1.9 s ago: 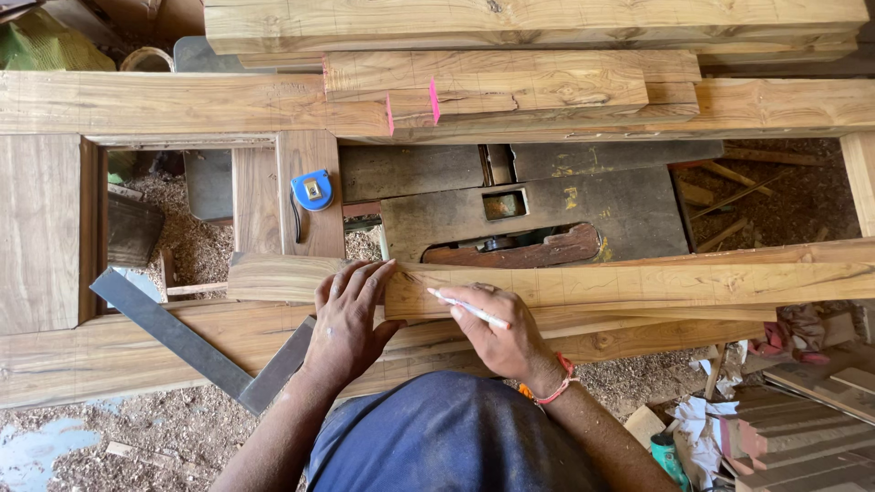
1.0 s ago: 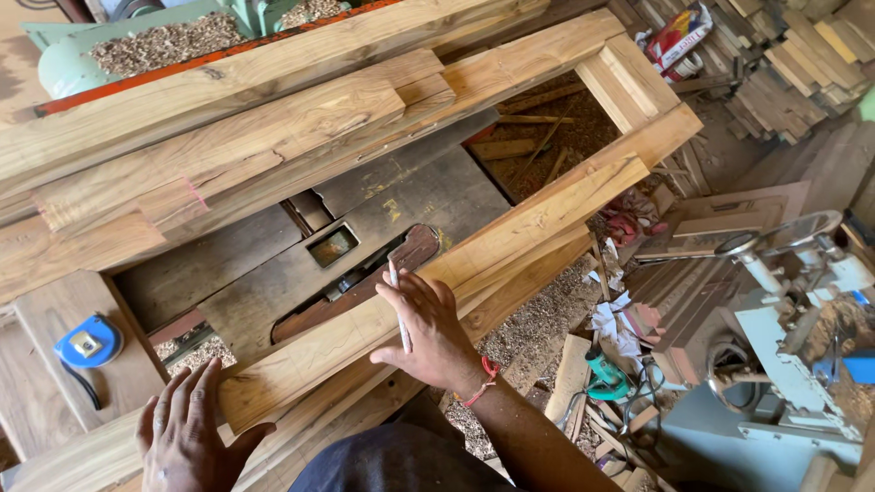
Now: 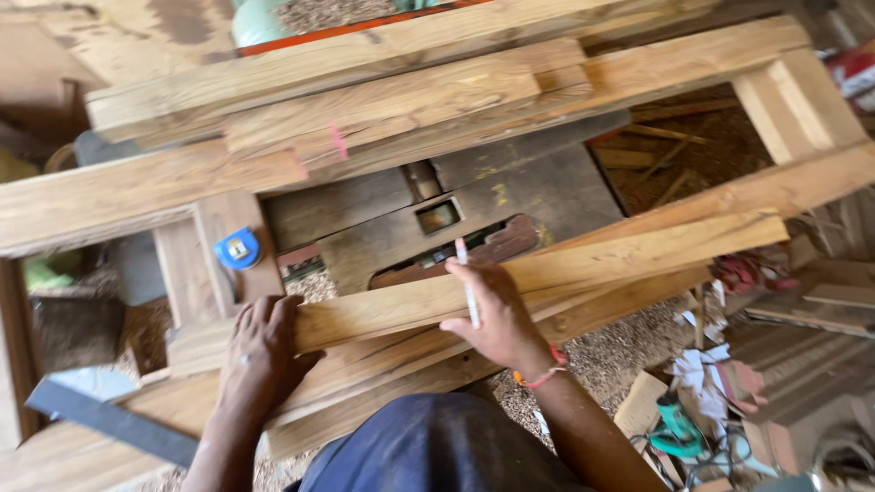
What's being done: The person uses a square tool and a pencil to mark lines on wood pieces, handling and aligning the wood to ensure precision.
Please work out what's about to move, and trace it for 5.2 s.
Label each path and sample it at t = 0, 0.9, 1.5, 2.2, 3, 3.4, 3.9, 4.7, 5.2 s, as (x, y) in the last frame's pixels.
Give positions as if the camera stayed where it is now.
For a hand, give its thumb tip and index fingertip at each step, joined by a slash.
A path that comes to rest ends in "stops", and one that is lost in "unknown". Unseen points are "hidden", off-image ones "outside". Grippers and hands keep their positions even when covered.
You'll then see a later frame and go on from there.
white pencil: (468, 284) (497, 279) (487, 265) (483, 258) (481, 271) (542, 304) (603, 315) (584, 271) (551, 254)
metal try square: (144, 430) (144, 430) (88, 482) (56, 484) (18, 471) (119, 398) outside stops
long wooden plank with pencil lines: (547, 275) (503, 299) (455, 293) (464, 288) (504, 277) (518, 279) (537, 273) (537, 273) (485, 279)
left hand: (321, 354)/(297, 300) (280, 310)/(243, 283) (259, 424)/(220, 425) (229, 433)/(195, 430) (171, 425)/(116, 419) (159, 398)/(89, 390) (184, 388)/(96, 368) (292, 434)/(224, 413) (314, 430)/(250, 408)
right hand: (444, 328)/(453, 263) (470, 327)/(479, 257) (464, 314)/(468, 248) (461, 306)/(465, 240) (450, 314)/(468, 243) (501, 314)/(545, 273) (570, 308)/(617, 285) (543, 283)/(585, 243) (515, 290)/(542, 230)

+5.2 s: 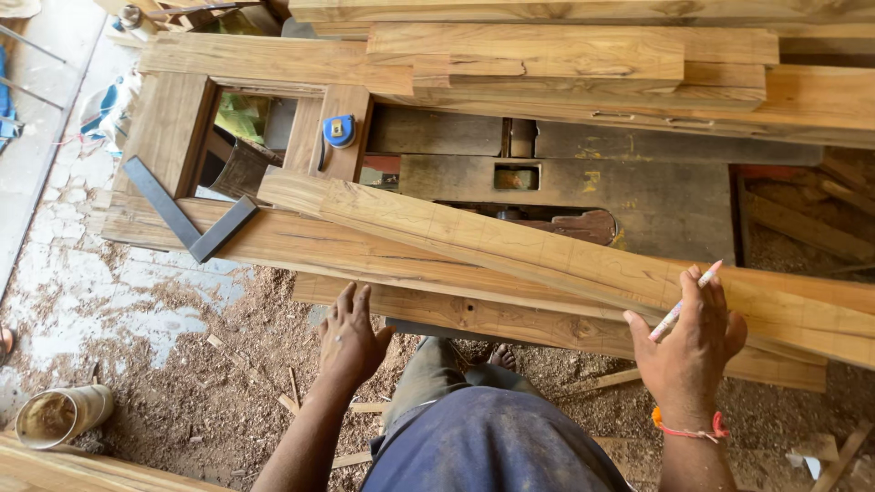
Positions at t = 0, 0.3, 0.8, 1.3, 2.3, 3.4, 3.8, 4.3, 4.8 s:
white pencil: (685, 301) (680, 288) (663, 288) (600, 355) (589, 341) (609, 271) (607, 310) (592, 327) (595, 328)
long wooden plank with pencil lines: (602, 271) (595, 266) (594, 283) (561, 358) (544, 332) (536, 329) stops
long grained wooden plank: (290, 190) (290, 190) (290, 190) (290, 190) (290, 190) (507, 260) (499, 281) (489, 304) (488, 303)
left hand: (392, 329)/(360, 285) (391, 330)/(359, 286) (396, 313)/(354, 260) (405, 353)/(402, 299) (407, 332)/(395, 282) (425, 341)/(393, 279) (412, 302)/(367, 248) (384, 285)/(373, 258) (386, 285)/(377, 262)
right hand: (625, 317)/(688, 271) (627, 317)/(678, 261) (612, 331)/(649, 269) (570, 397)/(588, 335) (547, 365)/(579, 323) (572, 306)/(595, 255) (565, 321)/(594, 294) (569, 344)/(578, 328) (569, 345)/(577, 331)

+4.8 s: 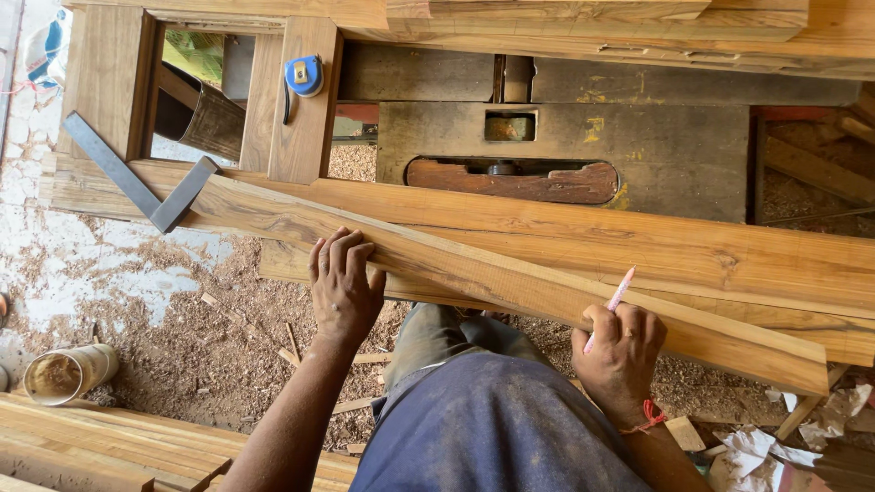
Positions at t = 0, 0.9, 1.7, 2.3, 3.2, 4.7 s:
white pencil: (610, 309) (613, 295) (607, 319) (855, 375) (773, 323) (672, 347)
long grained wooden plank: (492, 280) (477, 276) (409, 250) (450, 260) (494, 270) (455, 276)
left hand: (380, 267)/(368, 245) (377, 273)/(371, 245) (497, 266)/(458, 249) unknown
right hand: (580, 326)/(590, 312) (585, 331)/(597, 292) (570, 334)/(585, 303) (793, 386)/(852, 343) (730, 325)/(760, 309) (654, 340)/(672, 318)

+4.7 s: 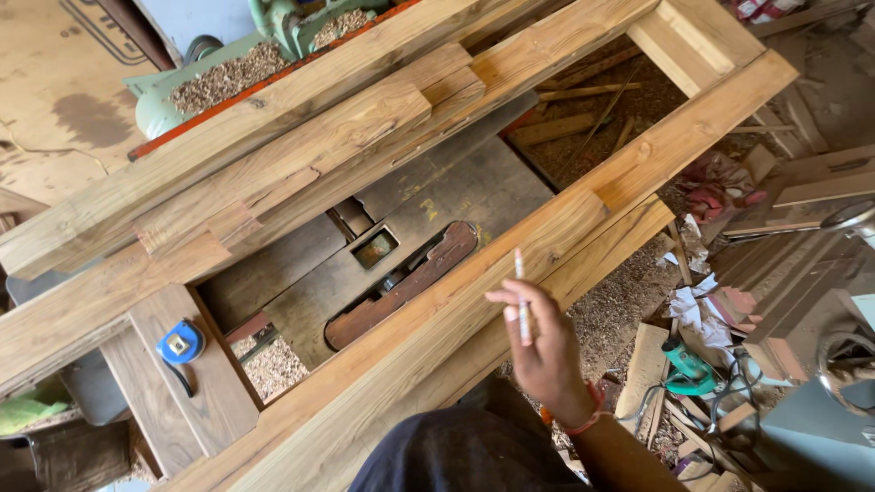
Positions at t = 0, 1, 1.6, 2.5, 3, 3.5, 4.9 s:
white pencil: (522, 298) (641, 250) (608, 257) (647, 226) (649, 239) (631, 224) (611, 221)
metal try square: hidden (570, 234) (500, 259) (507, 272) (508, 279) (505, 279) (500, 277)
long grained wooden plank: (396, 376) (356, 365) (384, 359) (381, 358) stops
left hand: (138, 437)/(125, 431) (483, 300)/(438, 244) (511, 251)/(480, 205) (506, 224)/(481, 210) (509, 228)/(486, 206) (503, 228)/(488, 205) (501, 229)/(489, 206)
right hand: (509, 305)/(506, 281) (633, 282)/(623, 283) (602, 290)/(586, 265) (648, 228)/(632, 215) (636, 226)/(643, 239) (628, 218)/(614, 217) (607, 221)/(592, 209)

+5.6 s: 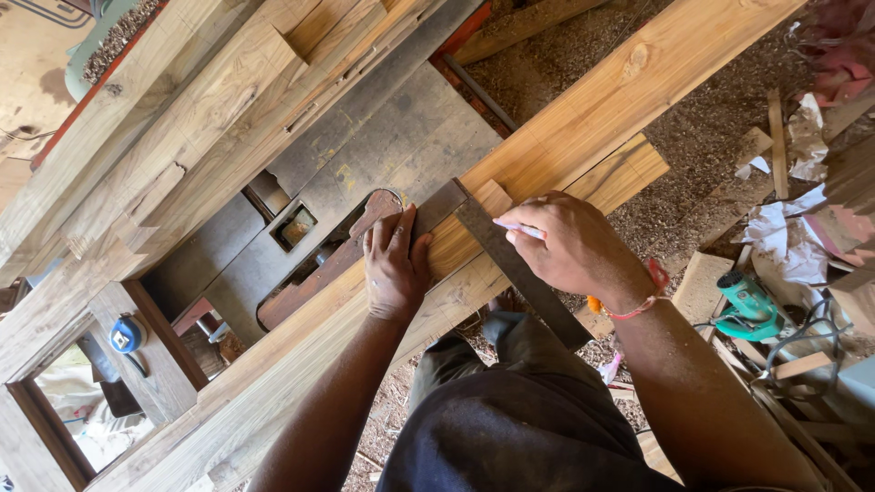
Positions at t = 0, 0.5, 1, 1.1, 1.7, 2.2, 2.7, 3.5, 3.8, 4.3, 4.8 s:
white pencil: (520, 228) (505, 216) (503, 192) (501, 184) (513, 174) (554, 172) (560, 229) (504, 251) (467, 243) (479, 231) (512, 266)
metal try square: (495, 242) (497, 244) (497, 241) (495, 240) (478, 258) (468, 269) stops
left hand: (427, 234)/(410, 206) (427, 234)/(409, 205) (426, 232)/(408, 203) (426, 232)/(409, 203) (410, 250)/(392, 224) (409, 255)/(380, 236) stops
right hand: (511, 231)/(505, 222) (494, 222)/(483, 205) (510, 217)/(485, 180) (511, 220)/(482, 178) (520, 226)/(496, 170) (545, 211)/(535, 157) (550, 228)/(544, 221) (496, 250)/(488, 241) (460, 251)/(450, 228) (471, 242)/(459, 222) (504, 273)/(500, 265)

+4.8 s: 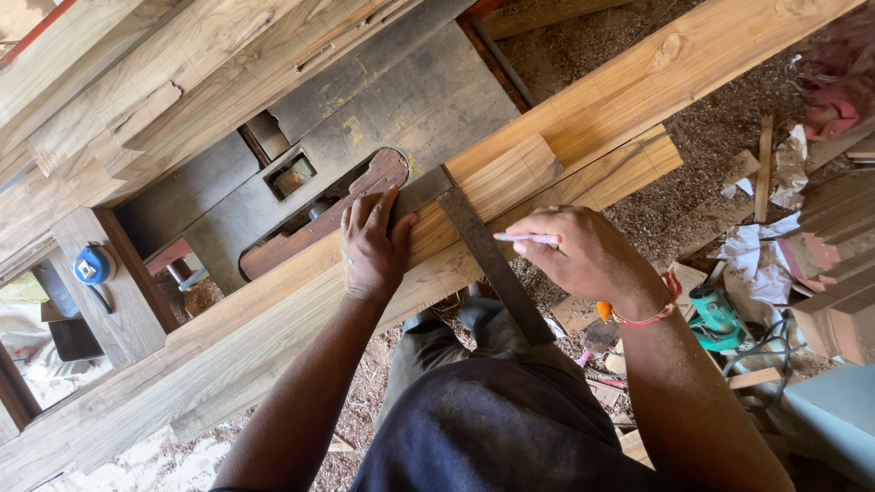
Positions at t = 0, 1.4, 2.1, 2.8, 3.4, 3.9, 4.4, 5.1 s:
white pencil: (526, 238) (517, 227) (459, 228) (497, 250) (489, 247) (452, 225) (491, 242) (558, 230)
metal try square: (474, 234) (449, 247) (449, 248) (447, 248) (446, 247) (446, 248) (446, 245) (425, 266)
left hand: (413, 215)/(390, 187) (390, 199)/(370, 213) (389, 199)/(368, 214) (377, 197)/(366, 217) (380, 197)/(366, 215) (381, 197)/(365, 215) (381, 196)/(366, 213) (362, 224)/(348, 229)
right hand: (519, 243)/(513, 236) (505, 233)/(498, 215) (458, 243)/(445, 211) (489, 260)/(472, 230) (483, 259)/(466, 228) (452, 242)/(432, 202) (485, 251)/(471, 230) (538, 225)/(533, 212)

